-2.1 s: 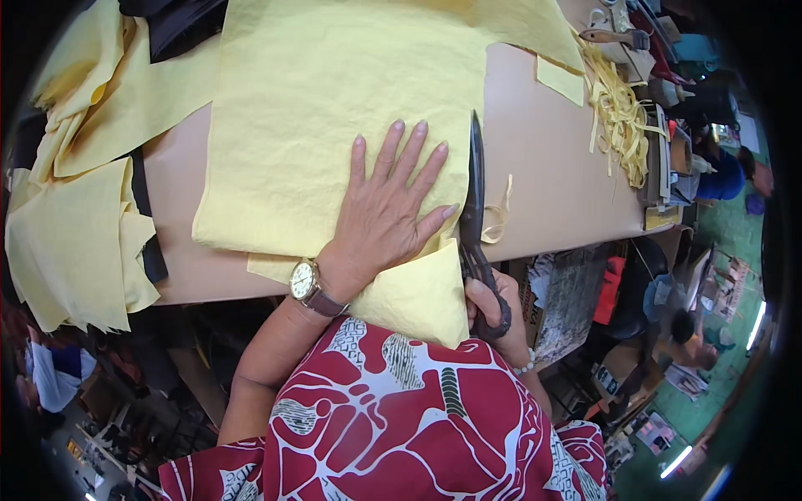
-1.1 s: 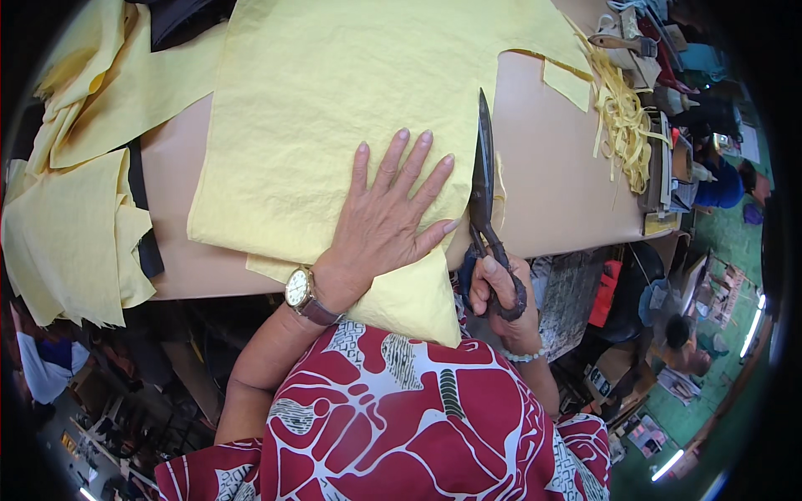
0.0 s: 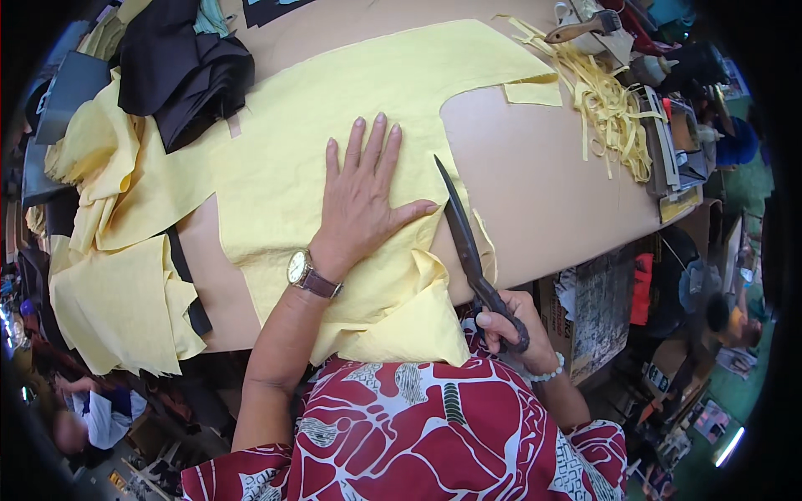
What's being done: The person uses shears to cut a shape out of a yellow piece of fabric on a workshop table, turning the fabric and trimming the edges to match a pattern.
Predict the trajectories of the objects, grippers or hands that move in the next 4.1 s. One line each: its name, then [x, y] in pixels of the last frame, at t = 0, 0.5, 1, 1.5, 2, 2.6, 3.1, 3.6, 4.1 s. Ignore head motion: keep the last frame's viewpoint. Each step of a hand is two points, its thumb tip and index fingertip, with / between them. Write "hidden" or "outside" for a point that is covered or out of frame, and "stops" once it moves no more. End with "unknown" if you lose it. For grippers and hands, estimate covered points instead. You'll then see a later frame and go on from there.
large black tailor's shears: [472, 266] [474, 254] [471, 246] [473, 251] [471, 246] [466, 236] [460, 227] [455, 219] [454, 226]
large yellow fabric piece: [351, 200] [347, 203] [347, 204] [347, 205] [347, 206] [351, 224] [351, 221] [349, 219] hidden
right hand: [474, 318]/[482, 323] [487, 303]/[488, 315] [482, 294]/[485, 303] [476, 300]/[485, 307] [483, 295]/[487, 304] [484, 279]/[487, 297] [487, 267]/[481, 286] [479, 258]/[480, 281] [462, 272]/[476, 288]

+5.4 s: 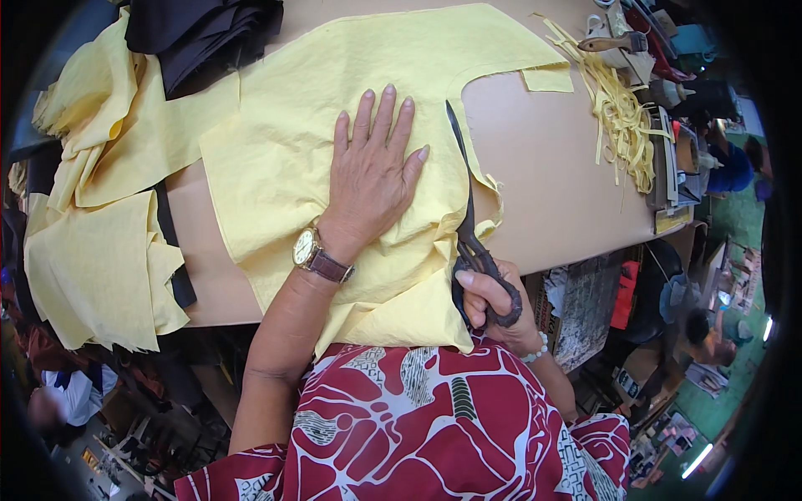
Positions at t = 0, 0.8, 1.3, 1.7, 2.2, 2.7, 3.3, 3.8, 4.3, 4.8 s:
large black tailor's shears: [467, 228] [461, 225] [460, 217] [458, 212] [458, 207] [458, 183] [455, 188] [452, 196] [450, 206] [448, 215]
large yellow fabric piece: [351, 203] [352, 201] [357, 187] [361, 176] [364, 180] [364, 183] [365, 185] [368, 193] [371, 202] [372, 201]
left hand: [422, 151]/[410, 101] [408, 138]/[405, 106] unknown
right hand: [463, 271]/[463, 284] [457, 263]/[469, 288] [457, 258]/[467, 282] [455, 251]/[464, 276] [467, 243]/[467, 278] [472, 214]/[458, 242] [457, 219]/[461, 249] [444, 236]/[457, 257] [441, 243]/[451, 261] [436, 249]/[447, 265]

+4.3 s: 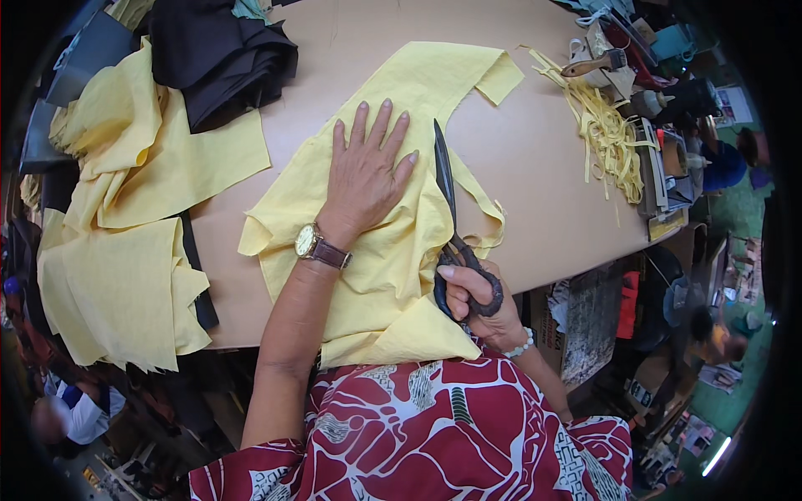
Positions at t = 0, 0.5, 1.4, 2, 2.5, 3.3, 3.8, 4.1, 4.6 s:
large black tailor's shears: [452, 233] [451, 241] [450, 229] [442, 231] [442, 236] [442, 241] [442, 246] [447, 237] [463, 240]
large yellow fabric piece: [381, 233] [382, 232] [383, 230] [385, 236] [385, 239] [386, 241] [386, 241] [384, 221] [393, 221]
right hand: [446, 266]/[456, 282] [442, 271]/[452, 286] [455, 259]/[453, 283] [452, 256]/[451, 281] [445, 264]/[448, 282] [442, 267]/[443, 282] [438, 269]/[446, 288] [444, 262]/[455, 284] [461, 279]/[472, 299]

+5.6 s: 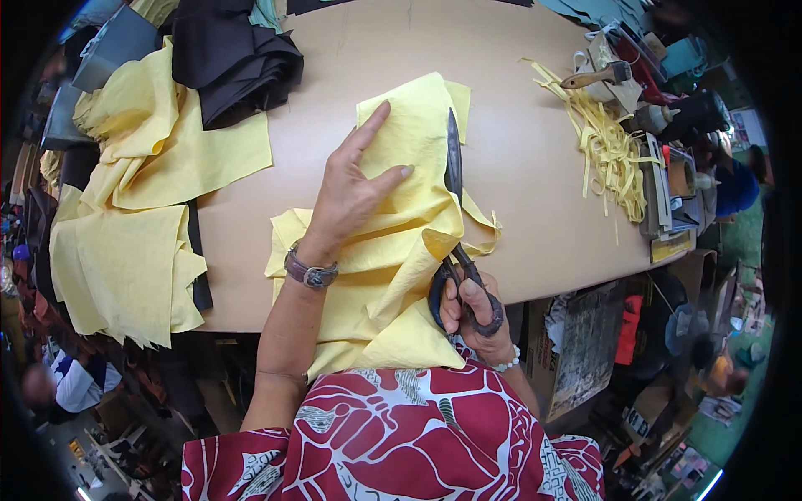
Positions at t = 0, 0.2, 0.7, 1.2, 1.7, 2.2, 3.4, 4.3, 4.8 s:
large black tailor's shears: [457, 248] [457, 248] [455, 251] [458, 246] [456, 254] [456, 262] [461, 238] [468, 228] [467, 235]
left hand: [409, 170]/[388, 106] [408, 170]/[387, 106] [406, 171]/[385, 107] [409, 187]/[389, 119] [411, 189]/[391, 125] [403, 138]/[399, 101] [411, 154]/[389, 89] [416, 186]/[401, 109] [415, 186]/[399, 108]
right hand: [463, 279]/[456, 302] [454, 280]/[452, 301] [445, 283]/[445, 302] [447, 277]/[442, 297] [435, 272]/[433, 290] [433, 283]/[438, 300] [444, 277]/[439, 290] [464, 274]/[444, 278] [444, 272]/[441, 283]

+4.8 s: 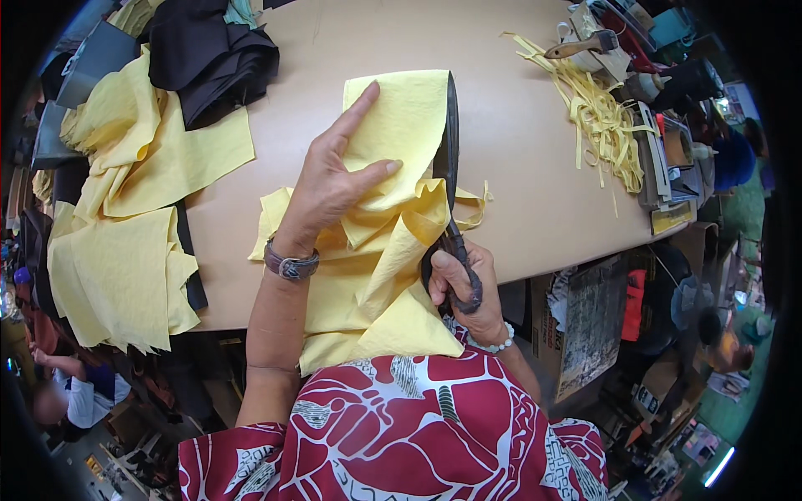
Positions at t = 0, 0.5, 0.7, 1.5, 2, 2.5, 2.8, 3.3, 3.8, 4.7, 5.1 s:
large black tailor's shears: [451, 210] [444, 200] [445, 197] [453, 203] [451, 204] [457, 197] [459, 199] [509, 77] [491, 63] stops
large yellow fabric piece: [378, 232] [373, 224] [373, 219] [377, 225] [376, 225] [377, 225] [379, 228] [363, 237] [360, 248] [378, 226] [348, 191]
left hand: [397, 166]/[375, 89] [384, 117]/[383, 69] [393, 113]/[384, 63] [401, 135]/[386, 67] [400, 136]/[382, 66] [402, 149]/[387, 73] [398, 157]/[383, 80] [281, 168]/[293, 99] [248, 171]/[262, 108] [401, 126]/[405, 46] [313, 107]/[314, 91]
right hand: [433, 252]/[432, 264] [430, 267]/[436, 279] [439, 272]/[443, 287] [449, 261]/[439, 269] [432, 263]/[438, 273] [441, 250]/[440, 265] [424, 245]/[436, 257] [508, 117]/[530, 118] [446, 202]/[454, 169] [469, 42]/[447, 41] unknown

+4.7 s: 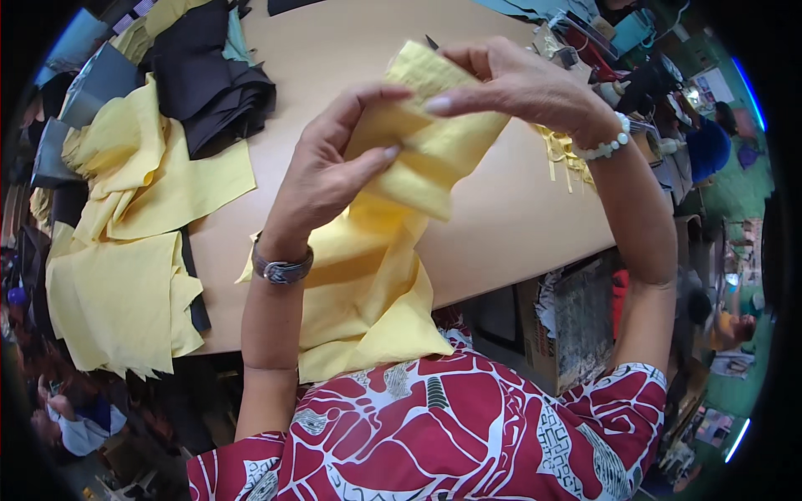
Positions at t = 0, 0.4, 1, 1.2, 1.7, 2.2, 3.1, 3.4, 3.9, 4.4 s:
large black tailor's shears: [466, 93] [466, 93] [466, 93] [466, 93] [486, 137] [497, 298] [478, 268] [480, 272] [480, 270] [475, 266]
large yellow fabric piece: [376, 238] [344, 214] [239, 198] [248, 218] [263, 215] [266, 219] [273, 221] [275, 219] [272, 221] [269, 223]
left hand: [392, 151]/[393, 83] [312, 138]/[312, 124] [101, 267]/[99, 258] [192, 236]/[172, 211] [422, 207]/[427, 194] [426, 212]/[435, 193] [442, 223]/[451, 205] [444, 222]/[448, 205] [443, 223]/[447, 209] [443, 226]/[453, 212]

